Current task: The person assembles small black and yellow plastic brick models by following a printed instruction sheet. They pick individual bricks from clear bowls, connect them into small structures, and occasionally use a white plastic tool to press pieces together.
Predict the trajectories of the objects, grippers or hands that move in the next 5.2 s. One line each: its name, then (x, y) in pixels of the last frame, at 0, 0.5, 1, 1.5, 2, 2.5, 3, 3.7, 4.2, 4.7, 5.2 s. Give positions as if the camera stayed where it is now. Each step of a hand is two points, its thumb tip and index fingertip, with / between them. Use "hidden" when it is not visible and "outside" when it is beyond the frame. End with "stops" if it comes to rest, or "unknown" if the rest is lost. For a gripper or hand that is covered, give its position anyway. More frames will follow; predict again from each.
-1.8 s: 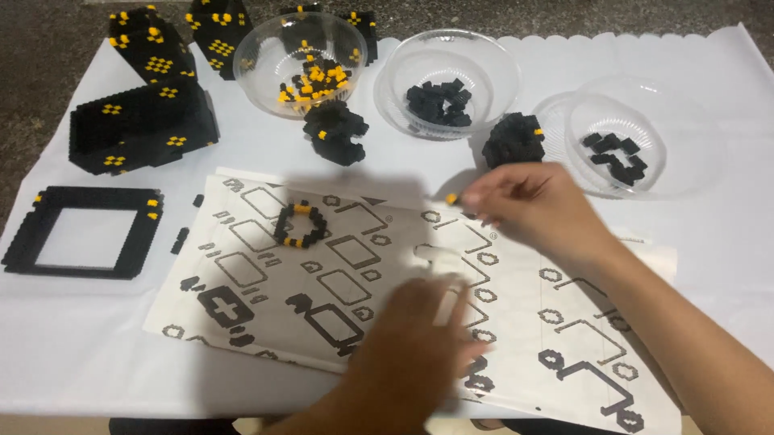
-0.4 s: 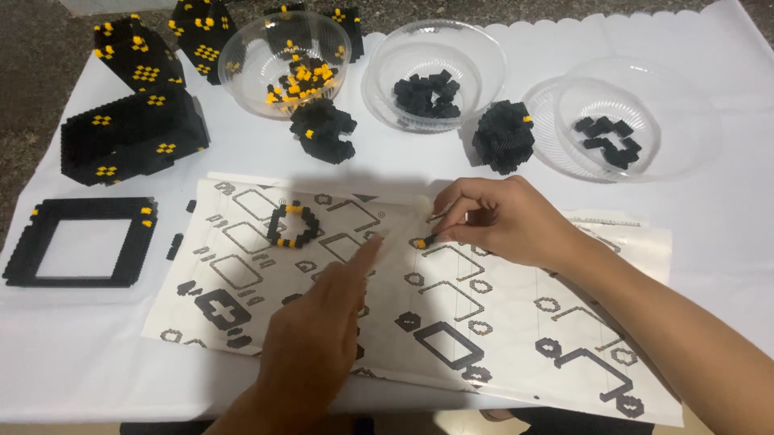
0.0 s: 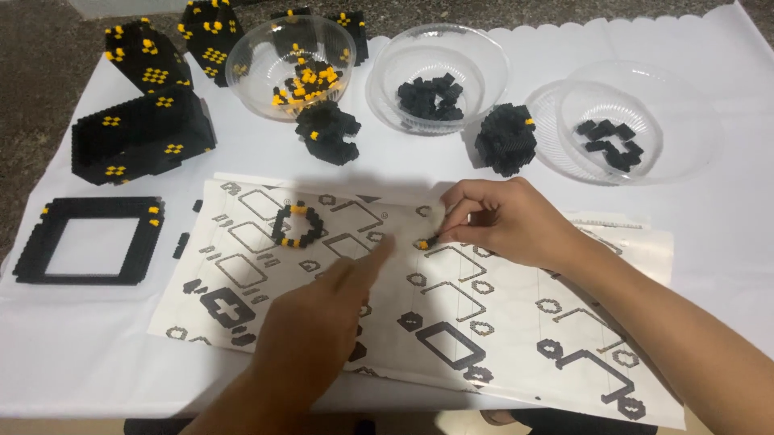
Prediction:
small black and yellow brick strip: (427, 243) (429, 241) (428, 244) (429, 243) (433, 217) (446, 197) (440, 196) (449, 190) (453, 180) stops
white plastic mallet tool: (409, 231) (416, 229) (410, 236) (411, 237) (369, 248) (370, 243) stops
tiny black brick: hidden hidden hidden hidden hidden hidden hidden hidden hidden (292, 45) (419, 185)
left hand: (344, 304)/(384, 241) (362, 297)/(395, 241) (356, 301)/(385, 245) (361, 305)/(389, 249) (335, 280)/(342, 235) (441, 211)/(439, 162) (352, 132)/(359, 103) (278, 74)/(299, 63) (280, 96)/(288, 71) (288, 35)/(291, 45) (407, 180)/(424, 169)
right hand: (440, 237)/(439, 223) (443, 234)/(444, 224) (441, 238)/(443, 225) (440, 237)/(442, 226) (445, 224)/(442, 205) (453, 207)/(450, 168) (448, 202)/(441, 195) (455, 189)/(447, 186) (460, 180)/(453, 179) (462, 181)/(445, 164) (461, 182)/(458, 169)

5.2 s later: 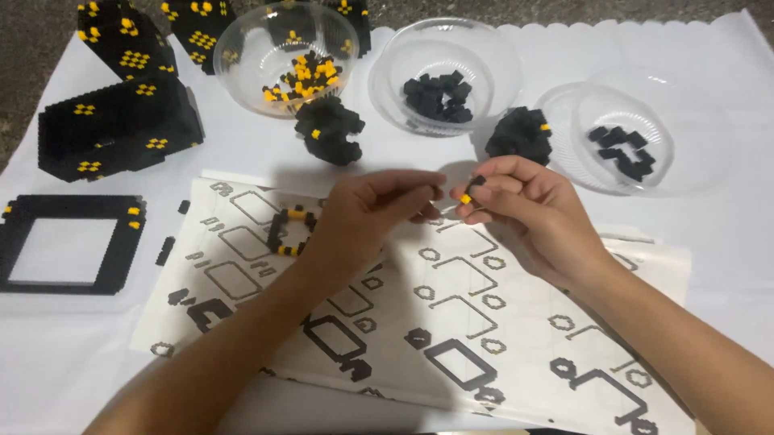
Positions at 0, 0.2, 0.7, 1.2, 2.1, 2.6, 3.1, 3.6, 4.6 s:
small black and yellow brick strip: (470, 191) (465, 196) (462, 196) (457, 197) (455, 205) (454, 205) (430, 240) stops
white plastic mallet tool: (387, 255) (387, 255) (387, 255) (387, 255) (387, 255) (387, 255) (378, 251) (411, 222) (419, 218)
tiny black brick: (438, 197) (440, 200) (441, 203) (440, 204) (438, 208) (439, 208) (422, 249) stops
left hand: (427, 191)/(443, 179) (426, 200)/(439, 186) (429, 207)/(439, 192) (433, 211)/(426, 197) (432, 209)/(423, 199) (432, 211)/(427, 201) (355, 285)/(339, 266) (383, 237)/(390, 238) (391, 223)/(401, 229)
right hand: (481, 194)/(478, 180) (476, 200)/(469, 181) (475, 202)/(463, 183) (472, 207)/(463, 189) (469, 216)/(465, 201) (468, 217)/(465, 201) (439, 247)/(432, 229) (451, 244)/(439, 234) (447, 240)/(436, 227)

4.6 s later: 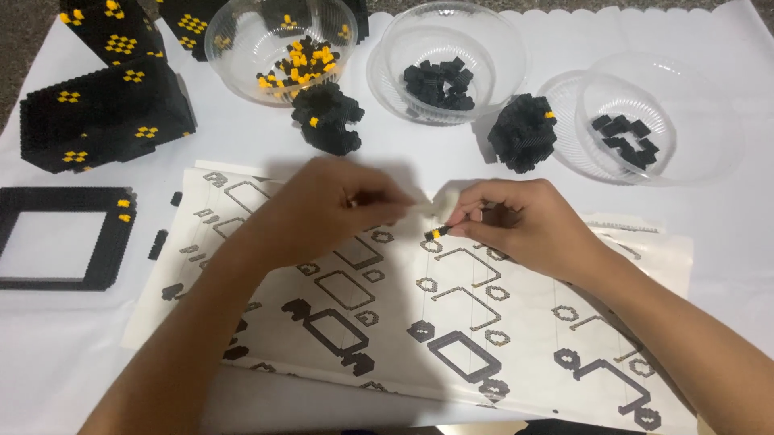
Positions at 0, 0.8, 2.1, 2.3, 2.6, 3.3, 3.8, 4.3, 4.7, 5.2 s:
small black and yellow brick strip: (438, 232) (434, 245) (436, 246) (435, 245) (438, 246) (438, 248) (440, 247) (443, 247) (442, 248) (449, 220)
white plastic mallet tool: (428, 208) (425, 230) (431, 232) (432, 233) (436, 237) (431, 241) (435, 227) (442, 223) (377, 208) (380, 213)
tiny black brick: (429, 236) (428, 249) (431, 251) (432, 251) (433, 252) (434, 254) (435, 255) (438, 257) (437, 259) hidden
left hand: (398, 214)/(408, 220) (412, 228)/(420, 225) (410, 233)/(418, 225) (404, 229)/(412, 223) (410, 232)/(419, 226) (406, 238)/(412, 236) (411, 230)/(419, 228) (416, 231)/(423, 229) (379, 212)/(384, 204) (440, 235)/(445, 206)
right hand: (454, 231)/(442, 218) (459, 227)/(438, 209) (461, 228)/(439, 210) (458, 228)/(441, 213) (462, 231)/(440, 215) (459, 233)/(441, 221) (462, 233)/(440, 216) (464, 233)/(440, 220) (456, 241)/(436, 221) (460, 227)/(454, 191)

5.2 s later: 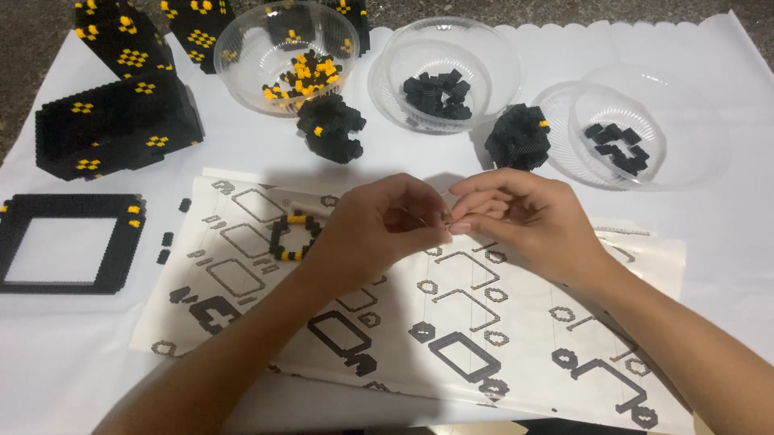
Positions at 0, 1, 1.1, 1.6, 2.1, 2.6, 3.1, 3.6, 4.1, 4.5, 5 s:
small black and yellow brick strip: (446, 222) (406, 164) (384, 141) (369, 139) (396, 157) (451, 205) (449, 207) (415, 164) (384, 145) stops
printed instruction sheet: (408, 298) (410, 298) (412, 298) (420, 297) (423, 292) stops
left hand: (438, 236)/(442, 209) (406, 170)/(409, 141) (382, 149)/(385, 120) (364, 139)/(379, 122) (384, 160)/(397, 146) (440, 213)/(445, 192) (436, 216)/(447, 184) (411, 190)/(414, 154) (384, 160)/(387, 146) (386, 161)/(391, 151) (388, 161)/(392, 151)
right hand: (456, 229)/(450, 195) (421, 250)/(416, 216) (422, 250)/(418, 218) (429, 238)/(414, 208) (456, 213)/(445, 194) (464, 226)/(455, 221) (467, 213)/(461, 214) (474, 134)/(473, 132) (456, 80)/(433, 66) (457, 72)/(442, 83) (432, 81)/(419, 85)

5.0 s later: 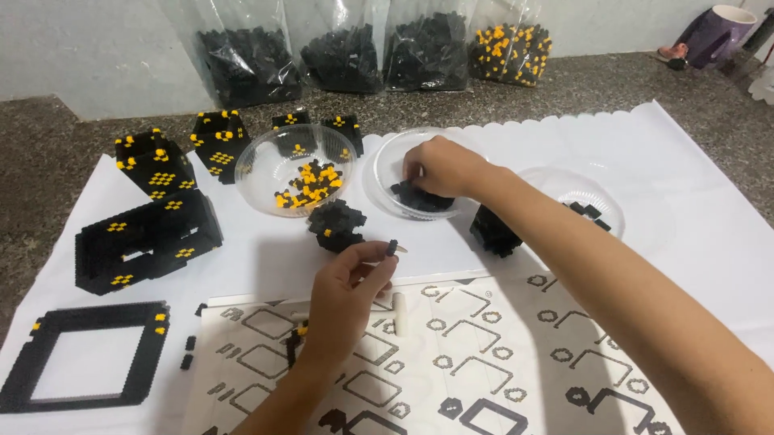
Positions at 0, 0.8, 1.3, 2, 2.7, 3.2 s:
small black and yellow brick strip: (392, 249) (390, 248) (399, 252) (418, 268) stops
small black brick: hidden (428, 155) (439, 260) (435, 284) (432, 287) (431, 288)
left hand: (393, 261)/(394, 250) (392, 260)/(387, 247) (401, 265)/(399, 241) (418, 284)/(419, 255) (423, 289)/(423, 256) (424, 290)/(424, 259)
right hand: (420, 180)/(409, 183) (428, 157)/(419, 156) (445, 268)/(438, 254) (443, 289)/(434, 272) (439, 293)/(432, 277) (438, 295)/(432, 276)

